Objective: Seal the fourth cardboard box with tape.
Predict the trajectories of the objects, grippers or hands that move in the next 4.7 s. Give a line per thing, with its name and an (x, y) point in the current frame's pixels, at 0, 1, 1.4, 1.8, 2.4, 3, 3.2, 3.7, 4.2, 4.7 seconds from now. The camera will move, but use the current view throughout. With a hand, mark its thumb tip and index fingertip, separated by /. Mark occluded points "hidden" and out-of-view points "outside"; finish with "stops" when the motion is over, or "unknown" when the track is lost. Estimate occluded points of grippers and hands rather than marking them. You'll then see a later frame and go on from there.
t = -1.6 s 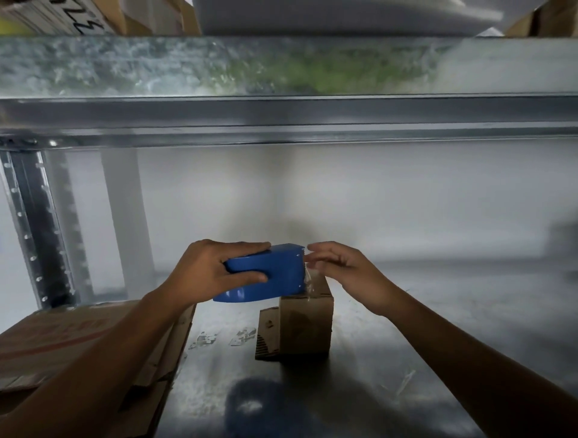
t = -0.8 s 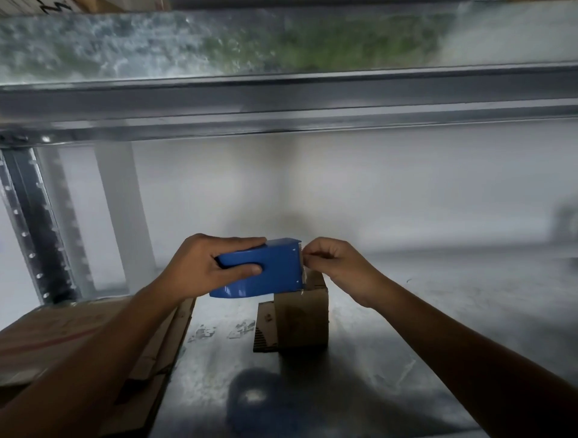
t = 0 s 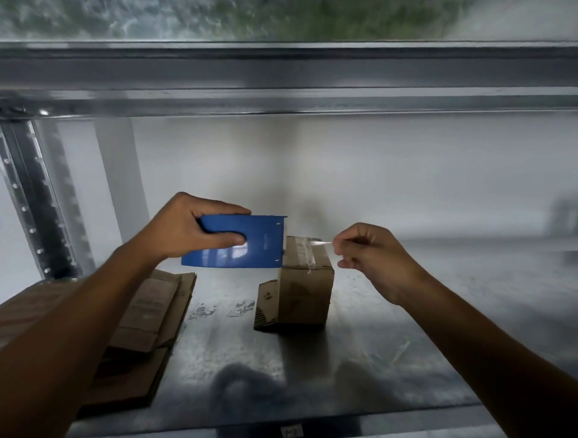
blue tape dispenser: (237, 241) (223, 260) (226, 262) (227, 266) (218, 268) (230, 271) (218, 257) (226, 247) (237, 250) (225, 248)
small plain cardboard box: (303, 285) (303, 285) (303, 285) (303, 285) (300, 288) (295, 288) (296, 289) (293, 291) (283, 289) (280, 286)
left hand: (235, 239)/(245, 210) (225, 252)/(234, 230) (228, 254)/(238, 233) (232, 259)/(239, 235) (224, 264)/(232, 237) (244, 267)/(240, 247) (227, 273)/(219, 254) (237, 235)/(226, 222) (243, 244)/(230, 231) (232, 239)/(218, 224)
right hand: (338, 248)/(335, 247) (333, 276)/(334, 277) (335, 259)/(334, 278) (341, 246)/(339, 250) (285, 271)/(276, 248) (281, 270)/(275, 256) (281, 270)/(274, 258) (274, 273)/(266, 271) (273, 268)/(280, 237) (295, 271)/(281, 250)

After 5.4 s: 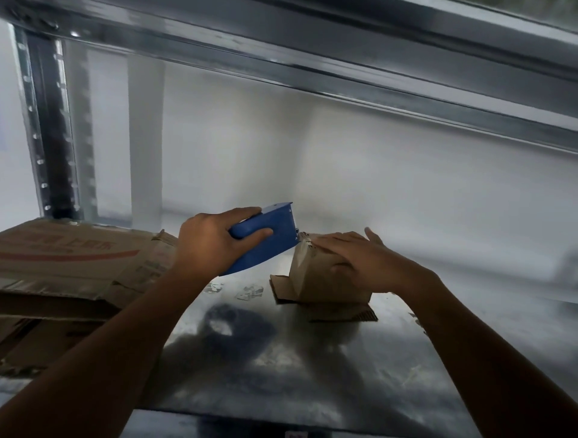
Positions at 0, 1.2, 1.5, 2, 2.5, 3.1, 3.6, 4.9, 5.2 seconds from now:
blue tape dispenser: (258, 238) (272, 240) (272, 242) (276, 243) (277, 235) (236, 255) (238, 260) (225, 251) (220, 243)
small plain cardboard box: (327, 277) (318, 281) (318, 281) (318, 281) (318, 281) (318, 281) (318, 281) (299, 275) (298, 275)
left hand: (267, 229)/(256, 206) (273, 236)/(268, 202) (273, 242)/(266, 204) (278, 242)/(269, 205) (275, 236)/(272, 199) (236, 244)/(248, 227) (242, 248)/(250, 234) (226, 244)/(233, 222) (239, 234)/(240, 219)
right hand: (330, 263)/(313, 238) (331, 248)/(319, 233) (328, 230)/(318, 221) (320, 229)/(314, 234) (346, 223)/(345, 225) (342, 252)/(342, 263) (340, 259)/(338, 277) (291, 257)/(280, 238) (292, 259)/(280, 241)

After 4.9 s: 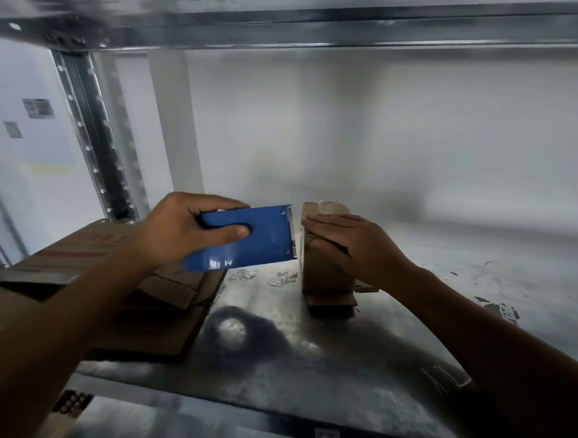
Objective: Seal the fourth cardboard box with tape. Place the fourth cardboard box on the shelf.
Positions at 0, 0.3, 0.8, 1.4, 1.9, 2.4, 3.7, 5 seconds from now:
blue tape dispenser: (242, 238) (235, 230) (260, 240) (260, 250) (261, 252) (264, 255) (246, 270) (246, 270)
small plain cardboard box: (329, 258) (328, 258) (332, 258) (335, 263) (336, 265) (335, 264) (338, 259) (443, 222)
left hand: (240, 230)/(248, 207) (251, 219)/(255, 203) (288, 227)/(267, 211) (267, 225)/(252, 214) (264, 242)/(256, 223) (282, 252)/(266, 240) (359, 228)/(337, 215) (406, 202)/(399, 187)
right hand: (318, 239)/(307, 220) (321, 242)/(307, 222) (325, 244)/(309, 220) (336, 251)/(314, 231) (327, 240)/(307, 244) (329, 231)/(322, 220) (362, 213)/(343, 209) (464, 226)/(462, 213)

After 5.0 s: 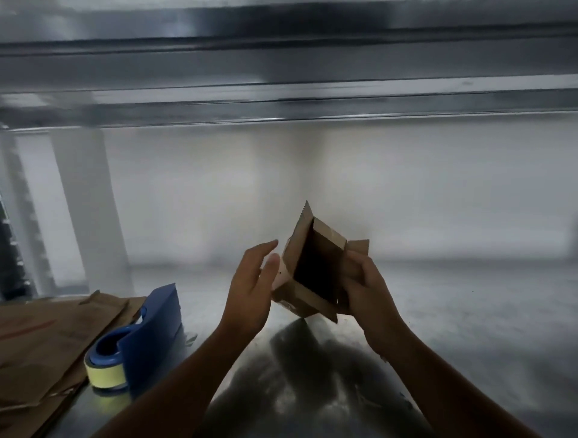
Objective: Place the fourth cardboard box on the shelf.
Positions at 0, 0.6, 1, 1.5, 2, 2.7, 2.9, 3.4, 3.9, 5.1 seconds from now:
small plain cardboard box: (312, 267) (307, 272) (304, 276) (319, 285) (332, 288) (328, 277) (341, 286) outside outside outside
left hand: (275, 253)/(277, 238) (299, 276)/(287, 242) (314, 291)/(299, 247) (318, 316)/(301, 296) (331, 323)/(315, 249) (308, 281)/(302, 270) (311, 284)/(317, 275) (557, 305)/(567, 302) outside outside
right hand: (342, 267)/(333, 256) (338, 269)/(337, 244) (319, 272)/(327, 253) (337, 278)/(336, 241) (354, 263)/(349, 236) (353, 271)/(371, 229) (370, 278)/(388, 234) outside outside outside

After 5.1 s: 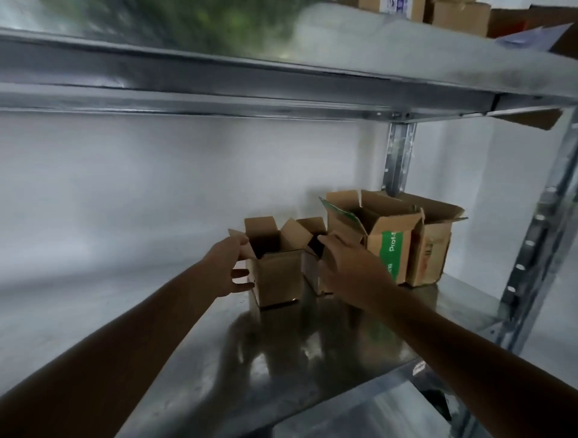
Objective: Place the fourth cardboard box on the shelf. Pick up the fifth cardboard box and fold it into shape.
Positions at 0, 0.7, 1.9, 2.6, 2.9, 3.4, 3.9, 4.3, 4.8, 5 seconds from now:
small plain cardboard box: (274, 266) (278, 250) stops
left hand: (251, 248)/(251, 248) outside unknown
right hand: (316, 258)/(319, 234) outside unknown

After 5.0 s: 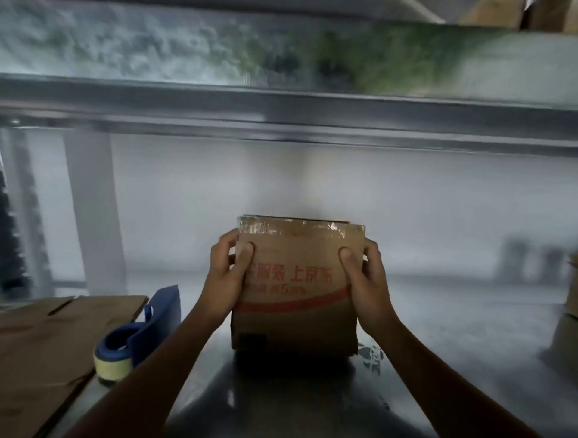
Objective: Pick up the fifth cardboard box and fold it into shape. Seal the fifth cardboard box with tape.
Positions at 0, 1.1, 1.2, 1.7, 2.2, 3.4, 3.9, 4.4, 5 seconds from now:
blue tape dispenser: (140, 337) (140, 337) (140, 337) (140, 337) (140, 337) (140, 337) (158, 332) (158, 312) (263, 256)
cardboard box with red print: (297, 286) (297, 306) (296, 304) (290, 312) (303, 311) (285, 324) (273, 321) stops
left hand: (249, 237)/(248, 226) (237, 251)/(246, 250) (238, 249)/(246, 250) (220, 255)/(230, 258) (231, 265)/(268, 273) (231, 277)/(236, 261) (181, 334)/(157, 298) (174, 313)/(166, 271) (263, 265)/(275, 222)
right hand: (343, 248)/(345, 241) (355, 265)/(348, 257) (353, 265)/(346, 258) (350, 268)/(340, 264) (361, 263)/(352, 264) (319, 292)/(317, 271) (307, 293)/(307, 270) (310, 290)/(309, 270) (312, 287)/(311, 259)

